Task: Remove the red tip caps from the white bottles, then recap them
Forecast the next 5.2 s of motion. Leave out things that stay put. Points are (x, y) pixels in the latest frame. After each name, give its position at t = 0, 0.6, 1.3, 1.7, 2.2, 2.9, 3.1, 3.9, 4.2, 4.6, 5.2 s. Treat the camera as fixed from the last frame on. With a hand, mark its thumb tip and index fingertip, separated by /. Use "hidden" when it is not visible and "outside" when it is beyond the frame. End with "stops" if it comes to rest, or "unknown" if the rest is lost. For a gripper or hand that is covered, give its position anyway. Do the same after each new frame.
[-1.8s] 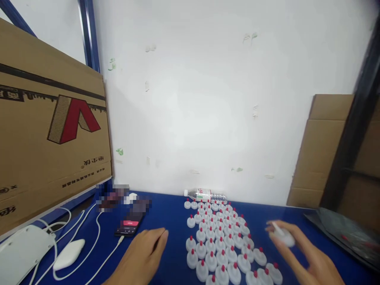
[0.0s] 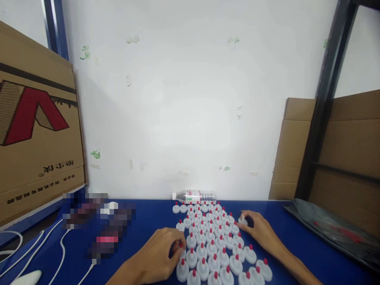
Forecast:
white nozzle lid: (180, 252) (200, 235) (196, 244) (242, 204) (255, 216) (252, 246) stops
white nozzle lid: hidden hidden hidden hidden hidden (182, 270) (182, 270) (193, 258) (197, 253) (197, 245) (196, 235)
red tip cap: (180, 245) hidden hidden hidden (158, 220) (162, 244) stops
left hand: (180, 250)/(184, 252) (183, 246)/(195, 237) (185, 240)/(191, 239) (163, 212)/(164, 222) (156, 225)/(163, 226) (159, 253)/(167, 245) (166, 238)/(168, 236) (182, 244)/(179, 254) (190, 248)/(191, 251) (193, 241)/(192, 258) (191, 233)/(191, 247)
right hand: (238, 222)/(242, 222) (206, 255)/(201, 219) (188, 252)/(191, 238) (237, 206)/(237, 202) (251, 212)/(255, 217) (253, 208)/(247, 215) (245, 212)/(241, 222) (246, 213)/(239, 212) (191, 257)/(193, 239) (195, 248)/(196, 244) (200, 236)/(194, 235)

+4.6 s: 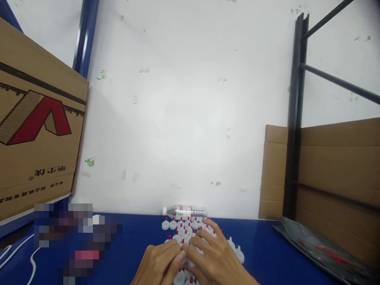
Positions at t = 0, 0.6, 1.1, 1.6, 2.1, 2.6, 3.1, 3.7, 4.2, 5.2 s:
white nozzle lid: (186, 263) (185, 250) (190, 264) (245, 211) (244, 223) (240, 234) (239, 241) stops
left hand: (183, 252)/(180, 274) (181, 245)/(180, 263) (187, 266)/(184, 281) (158, 229)/(150, 243) (142, 236)/(145, 241) (129, 251)/(143, 250) (136, 261)/(147, 263) (139, 249)/(150, 250) (151, 226)/(160, 225) (177, 267)/(179, 278)
right hand: (184, 259)/(185, 256) (189, 250)/(184, 247) (187, 268)/(185, 265) (239, 206)/(239, 213) (239, 220)/(241, 224) (239, 231)/(241, 234) (236, 222)/(239, 237) (225, 222)/(224, 230) (221, 228)/(219, 237) (188, 277)/outside

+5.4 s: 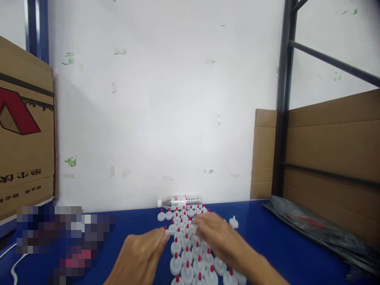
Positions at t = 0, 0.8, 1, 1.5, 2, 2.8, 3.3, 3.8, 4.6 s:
white nozzle lid: (194, 230) (221, 219) stops
white nozzle lid: hidden hidden hidden hidden hidden hidden (189, 256) (213, 209) (211, 226)
red tip cap: (166, 230) (150, 243) (146, 246) (138, 253) (140, 256) stops
left hand: (163, 238)/(160, 258) (134, 232)/(139, 232) (127, 246)/(135, 244) (130, 257)/(139, 253) (130, 253)/(141, 249) (166, 235)/(164, 239) (179, 252)/(178, 255) (157, 222)/(154, 234) (132, 229)/(140, 228)
right hand: (202, 230)/(198, 239) (226, 202)/(224, 211) (225, 205)/(226, 215) (224, 204)/(225, 215) (210, 217)/(214, 230) (204, 225)/(200, 226) (186, 264)/(178, 251) (212, 211)/(207, 207) (211, 223)/(211, 227)

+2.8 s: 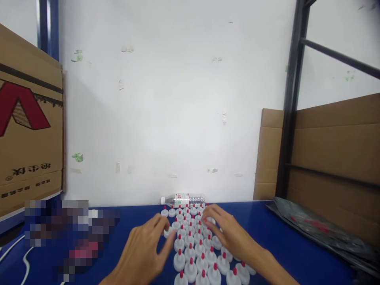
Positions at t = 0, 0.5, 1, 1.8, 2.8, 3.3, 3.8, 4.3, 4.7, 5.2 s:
white nozzle lid: hidden (194, 252) (217, 207) (215, 224) hidden hidden hidden hidden hidden hidden
white nozzle lid: hidden hidden hidden hidden hidden (219, 212) (194, 253) (223, 203) (225, 217) (222, 224)
red tip cap: hidden (183, 248) hidden hidden hidden (138, 252) stops
left hand: (171, 231)/(169, 235) (184, 248)/(182, 251) (162, 218)/(159, 230) (137, 224)/(145, 223) (125, 249)/(148, 239) (144, 231)/(153, 230) (184, 252)/(182, 263) (162, 213)/(157, 228) (147, 217)/(152, 219) (146, 223)/(149, 229)
right hand: (208, 222)/(204, 224) (190, 260)/(182, 247) (216, 210)/(211, 205) (215, 221)/(214, 225) (228, 229)/(224, 230) (218, 212)/(216, 213) (189, 257)/(185, 253) (221, 205)/(219, 203) (221, 214)/(222, 217) (220, 220)/(218, 221)

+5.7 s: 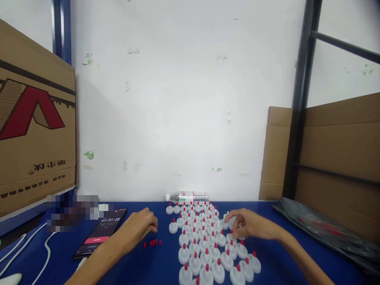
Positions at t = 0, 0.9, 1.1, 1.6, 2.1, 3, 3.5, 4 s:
white nozzle lid: (232, 239) (200, 248) (199, 250) (228, 207) (227, 231) (229, 234) stops
red tip cap: (232, 234) (191, 246) hidden hidden hidden (144, 234) hidden hidden
left hand: (154, 226)/(154, 234) (191, 252)/(189, 244) (187, 248)/(188, 254) (157, 207)/(156, 214) (150, 218)/(145, 228) (144, 232)/(149, 231) (160, 211)/(161, 217) (179, 237)/(183, 245)
right hand: (233, 237)/(227, 226) (200, 242)/(192, 240) (192, 252)/(187, 244) (225, 206)/(227, 209) (226, 224)/(226, 231) (248, 228)/(245, 228) unknown

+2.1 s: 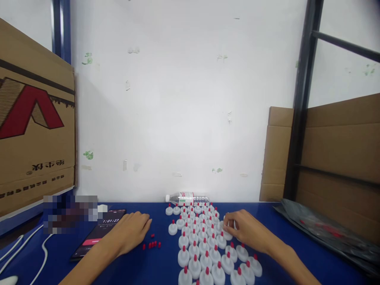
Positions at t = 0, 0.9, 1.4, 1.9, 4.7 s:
white nozzle lid: (255, 266) (255, 266) (255, 266) (256, 269) (258, 253)
left hand: (149, 219)/(145, 229) (143, 233)/(149, 232) (160, 212)/(160, 218) (179, 239)/(183, 247) (180, 234)/(177, 250)
right hand: (226, 226)/(227, 232) (249, 230)/(246, 230) unknown

